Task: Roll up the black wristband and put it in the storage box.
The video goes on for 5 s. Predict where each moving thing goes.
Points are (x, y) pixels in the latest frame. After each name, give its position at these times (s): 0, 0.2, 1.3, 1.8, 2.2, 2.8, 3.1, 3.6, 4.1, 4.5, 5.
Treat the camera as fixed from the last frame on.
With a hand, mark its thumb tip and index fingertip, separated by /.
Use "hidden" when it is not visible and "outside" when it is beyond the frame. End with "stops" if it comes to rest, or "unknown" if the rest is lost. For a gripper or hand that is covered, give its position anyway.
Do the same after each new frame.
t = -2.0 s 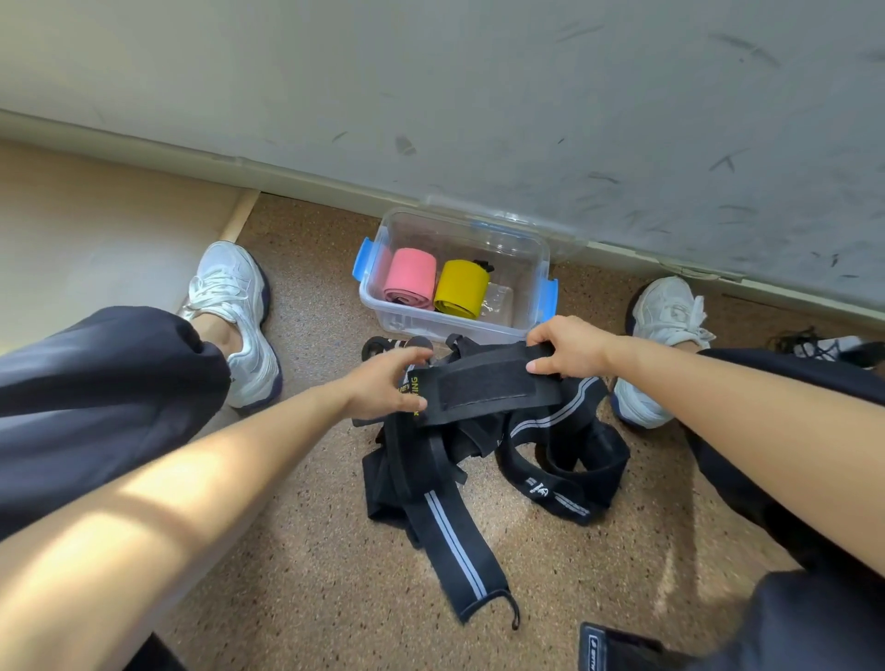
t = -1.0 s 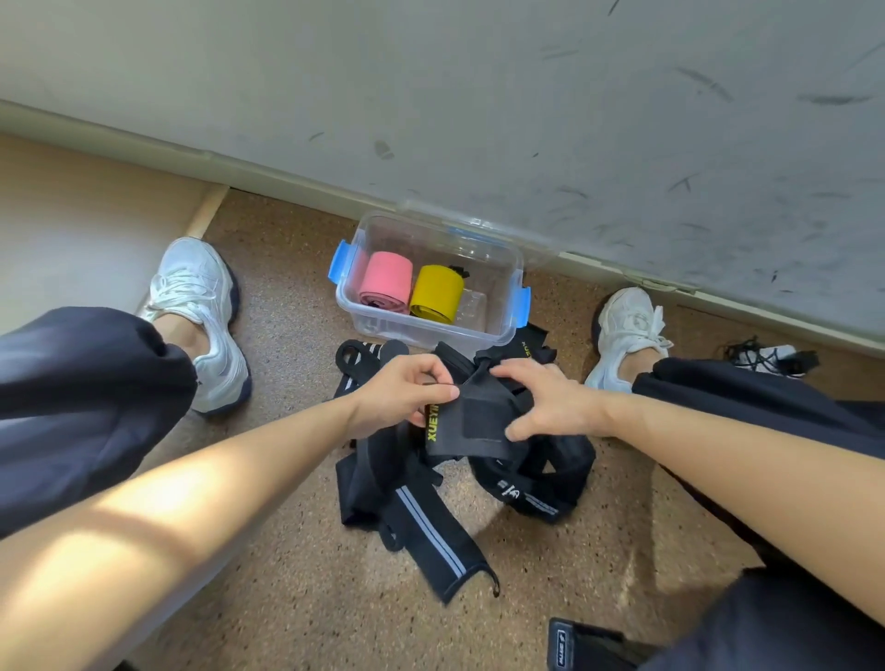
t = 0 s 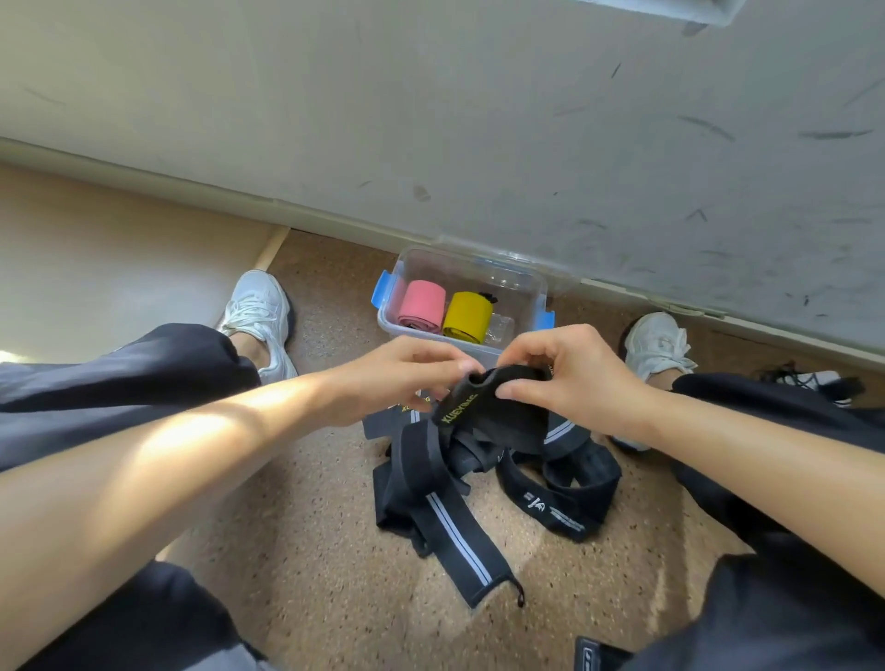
black wristband with yellow lettering: (491, 408) (491, 398) (471, 384) (460, 429) (483, 405) (490, 384) (499, 376) (623, 412) (620, 416) (634, 407) (637, 404)
left hand: (475, 366)/(486, 378) (485, 376)/(492, 382) (459, 405)/(479, 359) (471, 404)/(497, 379) (420, 345)/(416, 345) (445, 339)/(443, 341) (459, 325)/(459, 330) (476, 413)/(485, 391) (466, 454)/(453, 451) (532, 411)/(514, 368) (518, 449)/(541, 439)
right hand: (499, 385)/(495, 375) (492, 382)/(489, 367) (494, 392)/(505, 370) (497, 392)/(503, 378) (502, 399)/(519, 392) (483, 393)/(480, 336) (494, 354)/(503, 367) (594, 366)/(607, 378) (590, 365)/(607, 379) (611, 354)/(619, 366) (614, 349)/(625, 361)

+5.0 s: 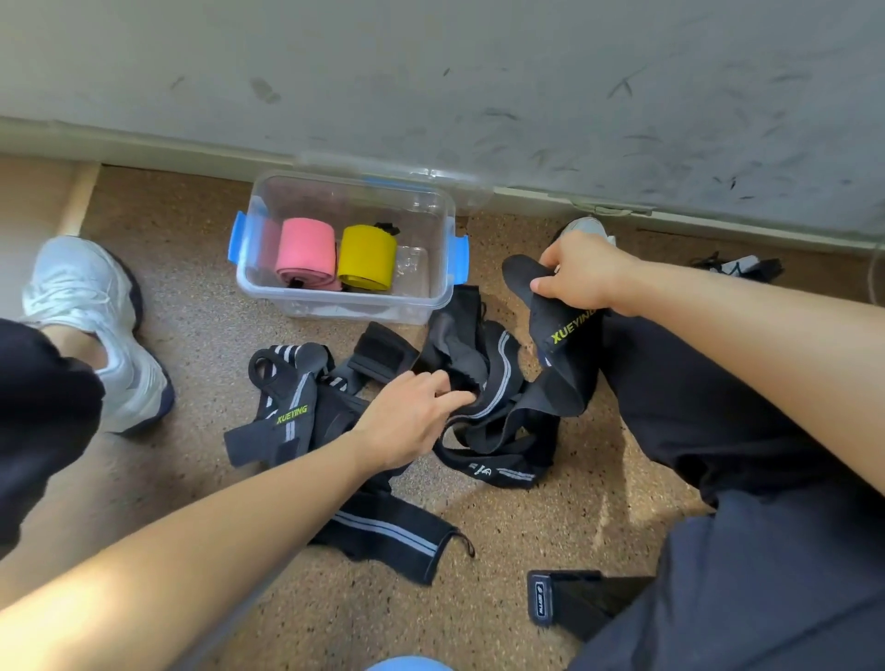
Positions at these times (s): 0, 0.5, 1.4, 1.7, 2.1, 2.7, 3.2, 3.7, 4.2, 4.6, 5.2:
black wristband with yellow lettering: (567, 343) (531, 342) (495, 309) (545, 292) (568, 275) (501, 330) (509, 332) (499, 316) (462, 303) (481, 329) (506, 294)
black wristband with yellow lettering: (454, 343) (371, 407) (333, 370) (369, 300) (270, 272) (262, 343) (249, 334) (192, 332) (185, 304) (215, 312) (285, 297)
left hand: (442, 410)/(467, 394) (373, 377)/(370, 366) (342, 287)/(339, 305) (315, 275)/(280, 291) (320, 227)/(318, 229) (340, 264)/(371, 256) (382, 283)/(380, 246) (347, 274)/(369, 242) (341, 253)/(358, 219) (373, 250)/(379, 221) (361, 241)/(355, 246)
right hand: (537, 279)/(550, 294) (493, 290)/(529, 293) (430, 236)/(451, 272) (485, 200)/(496, 233) (506, 162)/(495, 180) (379, 270)/(422, 278) (377, 267)/(416, 270) (404, 288)/(432, 264) (395, 226)/(418, 255) (395, 292)/(436, 278) (491, 271)/(490, 260)

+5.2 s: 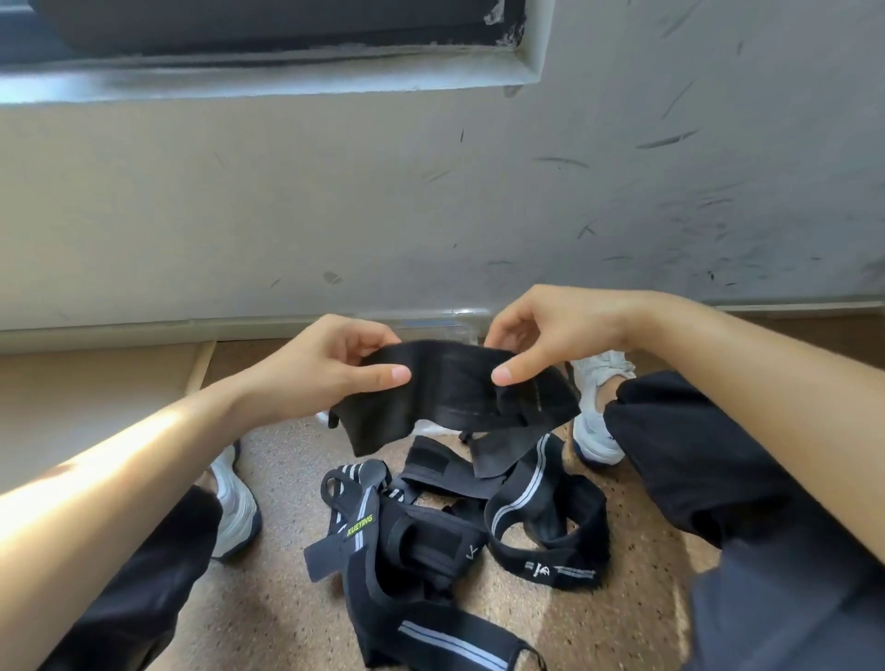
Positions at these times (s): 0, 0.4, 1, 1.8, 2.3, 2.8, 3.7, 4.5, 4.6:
black wristband with yellow lettering: (505, 394) (446, 366) (420, 357) (457, 341) (424, 347) (425, 341) (426, 329) (425, 318) (427, 313)
black wristband with yellow lettering: (380, 405) (465, 440) (496, 424) (491, 439) (477, 441) (486, 432) (482, 435) (474, 452) (474, 455)
left hand: (407, 374)/(404, 377) (398, 370)/(399, 367) (416, 327)/(419, 331) (421, 345)/(431, 293) (408, 305)/(409, 313) (401, 298)/(414, 307) (408, 298)/(419, 306) (409, 314)/(405, 285) (417, 309)/(410, 299)
right hand: (491, 381)/(492, 373) (487, 338)/(509, 344) (477, 345)/(469, 341) (448, 286)/(428, 315) (435, 294)/(426, 294) (443, 303)/(429, 293) (443, 308)/(432, 294) (445, 292)/(431, 289) (450, 289)/(433, 281)

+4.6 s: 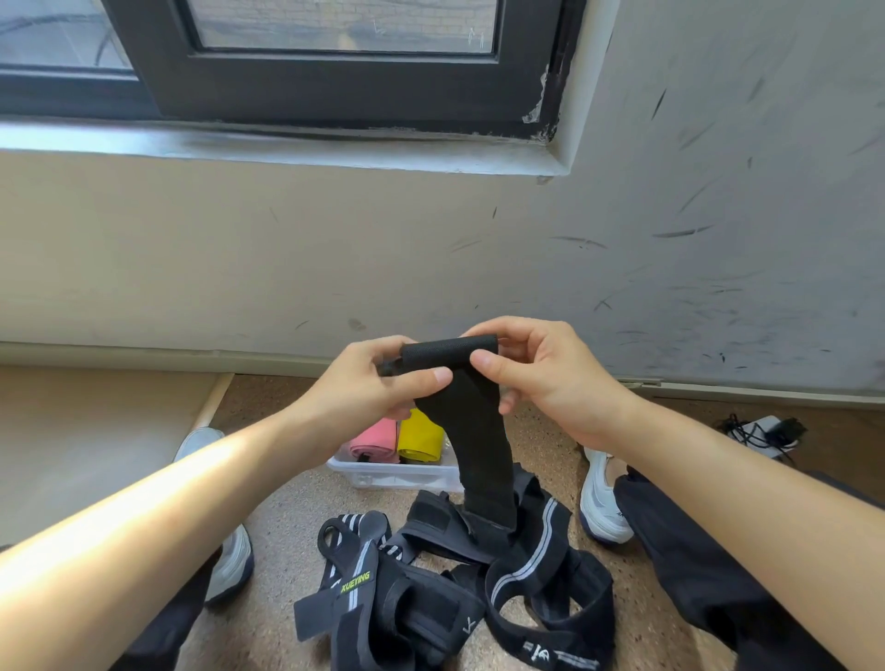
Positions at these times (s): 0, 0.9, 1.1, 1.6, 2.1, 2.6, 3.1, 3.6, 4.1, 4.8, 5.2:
black wristband with yellow lettering: (456, 376) (452, 374) (456, 379) (447, 379) (454, 375) (447, 378) (451, 371) (442, 370) (444, 364) (444, 356) (454, 360)
black wristband with yellow lettering: (491, 523) (487, 517) (490, 532) (477, 525) (482, 527) (467, 538) (480, 534) (464, 495) (467, 500) (452, 460) (458, 475)
left hand: (448, 373)/(441, 361) (437, 372)/(438, 342) (448, 352)/(451, 361) (437, 377)/(441, 347) (446, 354)/(455, 366) (441, 378)/(443, 353) (439, 351)/(446, 368) (444, 374)/(440, 346) (453, 380)/(438, 333) (443, 373)/(442, 336) (446, 363)/(457, 357)
right hand: (479, 357)/(464, 347) (480, 353)/(459, 345) (479, 363)/(461, 339) (470, 342)/(449, 360) (473, 373)/(460, 339) (474, 341)/(450, 353) (476, 358)/(459, 344) (466, 350)/(444, 356) (472, 350)/(447, 351) (478, 329)/(441, 350) (474, 366)/(457, 333)

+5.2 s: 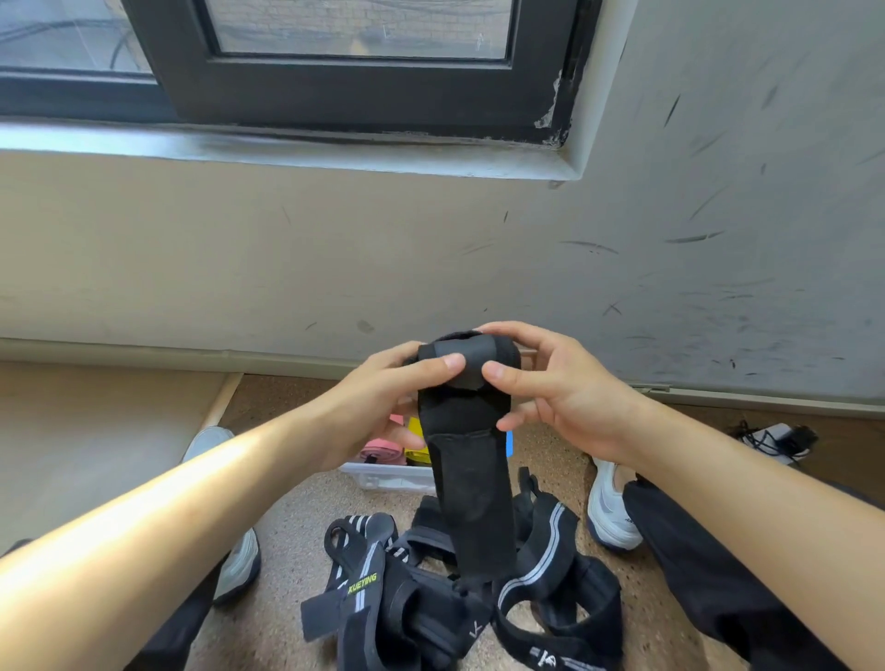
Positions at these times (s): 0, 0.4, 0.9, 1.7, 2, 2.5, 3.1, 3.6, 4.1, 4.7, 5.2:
black wristband with yellow lettering: (467, 362) (459, 362) (466, 357) (465, 363) (470, 363) (462, 356) (467, 363) (464, 362) (464, 369) (469, 378) (465, 384)
black wristband with yellow lettering: (470, 477) (447, 466) (467, 447) (465, 402) (466, 391) (463, 383) (467, 380) (464, 379) (462, 383) (469, 378) (465, 384)
left hand: (460, 365)/(469, 359) (457, 386)/(454, 347) (457, 371)/(461, 363) (465, 393)/(449, 333) (457, 354)/(473, 363) (454, 377)/(449, 326) (459, 359)/(458, 346) (460, 398)/(456, 336) (452, 375)/(460, 345) (455, 362)/(458, 374) (457, 369)/(434, 329)
right hand: (488, 369)/(470, 335) (479, 367)/(459, 343) (487, 359)/(471, 335) (484, 357)/(462, 349) (485, 381)/(478, 330) (488, 337)/(455, 347) (483, 396)/(474, 329) (489, 356)/(467, 340) (480, 377)/(473, 328) (476, 399)/(475, 344) (471, 385)/(455, 367)

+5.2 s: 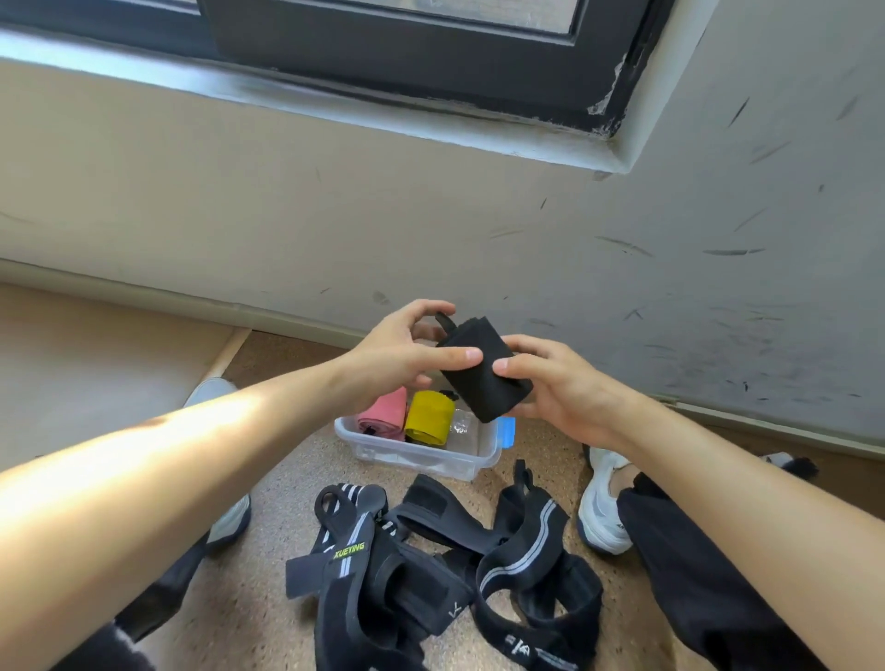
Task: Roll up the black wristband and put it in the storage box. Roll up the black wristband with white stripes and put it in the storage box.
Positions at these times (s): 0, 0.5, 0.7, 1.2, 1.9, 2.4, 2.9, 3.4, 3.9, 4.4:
black wristband with yellow lettering: (484, 368) (457, 377) (445, 389) (469, 408) (472, 419) (470, 420) stops
black wristband with yellow lettering: (484, 368) (457, 377) (445, 389) (469, 408) (472, 419) (470, 420) stops
black wristband with white stripes: (535, 577) (535, 577) (535, 577) (535, 577) (535, 577) (535, 577) (538, 594) (512, 491) (520, 434) (510, 469)
left hand: (481, 351)/(458, 308) (452, 376)/(434, 372) (461, 394)/(429, 381) (481, 415)/(452, 390) (474, 436)/(482, 408) (470, 428)/(475, 414) (463, 572)/(467, 537) (488, 520)/(492, 496) (499, 484)/(475, 433) (446, 502)/(438, 501)
right hand: (493, 369)/(475, 350) (469, 397)/(474, 362) (480, 418)/(465, 380) (494, 435)/(497, 399) (495, 436)/(498, 401) (501, 435)/(502, 409) (516, 552)/(514, 539) (517, 458)/(530, 462) (550, 413)/(555, 414) (570, 441)/(576, 441)

